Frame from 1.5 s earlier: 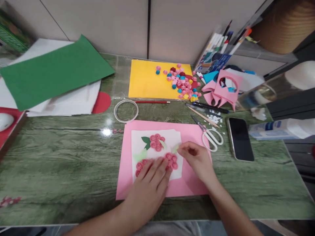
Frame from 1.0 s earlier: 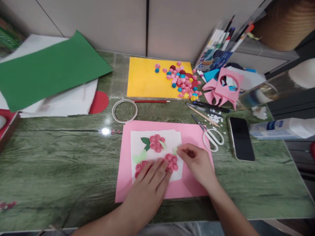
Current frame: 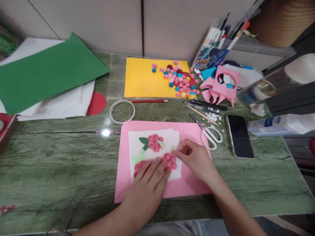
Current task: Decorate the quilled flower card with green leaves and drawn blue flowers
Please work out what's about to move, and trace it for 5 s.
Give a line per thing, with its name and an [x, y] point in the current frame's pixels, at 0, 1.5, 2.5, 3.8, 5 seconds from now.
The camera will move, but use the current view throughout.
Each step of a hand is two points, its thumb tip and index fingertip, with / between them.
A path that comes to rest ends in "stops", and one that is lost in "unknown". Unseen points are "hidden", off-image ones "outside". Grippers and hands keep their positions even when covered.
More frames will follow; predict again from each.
thin white tape roll: [122, 111] [122, 111] [128, 114] [165, 139] [159, 136]
left hand: [161, 184]/[170, 170] [162, 185]/[170, 172] [135, 126]/[134, 125] [171, 161]/[169, 156] [166, 152]/[164, 147]
right hand: [175, 152]/[182, 154] [175, 142]/[178, 146] [180, 147]/[177, 146] [182, 144]/[178, 129] [180, 150]/[174, 144]

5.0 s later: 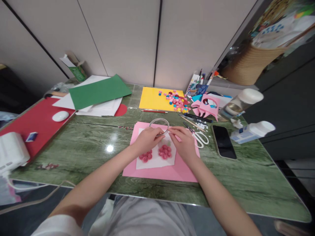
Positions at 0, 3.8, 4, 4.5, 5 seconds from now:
thin white tape roll: [159, 127] [168, 129] [169, 129] [161, 127] [159, 127]
left hand: [163, 136]/[163, 135] [175, 158]/[173, 143] [175, 143]/[171, 134] [168, 136]/[163, 137] [167, 136]/[162, 137]
right hand: [172, 134]/[168, 130] [178, 131]/[179, 119] [178, 131]/[180, 119] [177, 134]/[172, 130] [175, 135]/[171, 130]

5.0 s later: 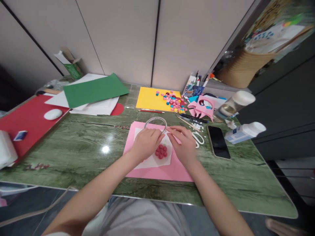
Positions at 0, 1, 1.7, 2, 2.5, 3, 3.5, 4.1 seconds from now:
thin white tape roll: [156, 127] [156, 125] [153, 124] [153, 124] [154, 126] [155, 126] [142, 117] [120, 120]
left hand: [163, 136]/[158, 137] [164, 140]/[162, 141] [159, 134]/[161, 131] [159, 134]/[161, 132] [161, 137]/[161, 134] [162, 138]/[162, 138] [149, 125]/[149, 126] [134, 120]/[131, 115]
right hand: [171, 134]/[167, 130] [173, 134]/[172, 135] [168, 136]/[173, 121] [171, 135]/[178, 121] [168, 134]/[174, 121] [170, 136]/[181, 121] [180, 124]/[190, 117] [163, 136]/[170, 121]

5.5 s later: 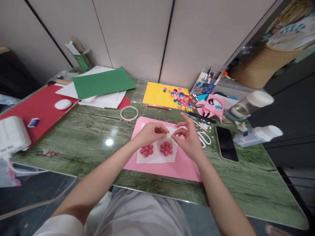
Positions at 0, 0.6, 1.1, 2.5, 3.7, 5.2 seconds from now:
small light green paper leaf: [169, 135] [170, 129] [170, 129] [169, 129] [171, 130] [168, 130]
left hand: [166, 136]/[168, 134] [169, 132]/[168, 128] [170, 132]/[167, 128] [169, 131]/[167, 127] [171, 133]/[167, 129] [168, 132]/[167, 126]
right hand: [174, 135]/[182, 114] [178, 133]/[186, 118] [178, 132]/[185, 118] [177, 137]/[182, 121] [173, 133]/[184, 119] [169, 134]/[177, 120]

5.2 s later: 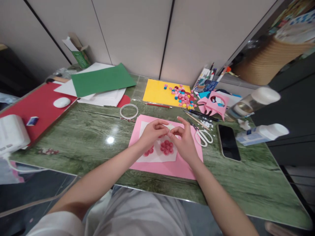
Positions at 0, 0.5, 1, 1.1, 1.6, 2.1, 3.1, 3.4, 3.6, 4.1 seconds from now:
small light green paper leaf: [168, 129] [170, 130] [170, 130] [170, 129] [172, 137] [170, 133] [171, 129] stops
left hand: [168, 131]/[168, 125] [170, 131]/[168, 125] [170, 130]/[166, 126] [170, 131]/[168, 126] [170, 135]/[171, 130] [171, 136]/[169, 131] [171, 133]/[169, 127] stops
right hand: [170, 133]/[178, 119] [171, 134]/[180, 117] [172, 133]/[179, 118] [174, 133]/[180, 117] [177, 138]/[176, 119] [182, 134]/[180, 127] [181, 135]/[174, 130] stops

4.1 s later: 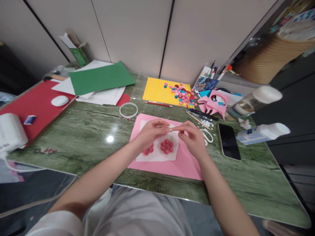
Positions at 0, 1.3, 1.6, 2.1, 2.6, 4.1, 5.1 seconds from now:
right hand: [181, 134]/[172, 130] [181, 132]/[174, 128] [172, 133]/[172, 133] [181, 126]/[177, 129] [173, 131]/[174, 134] stops

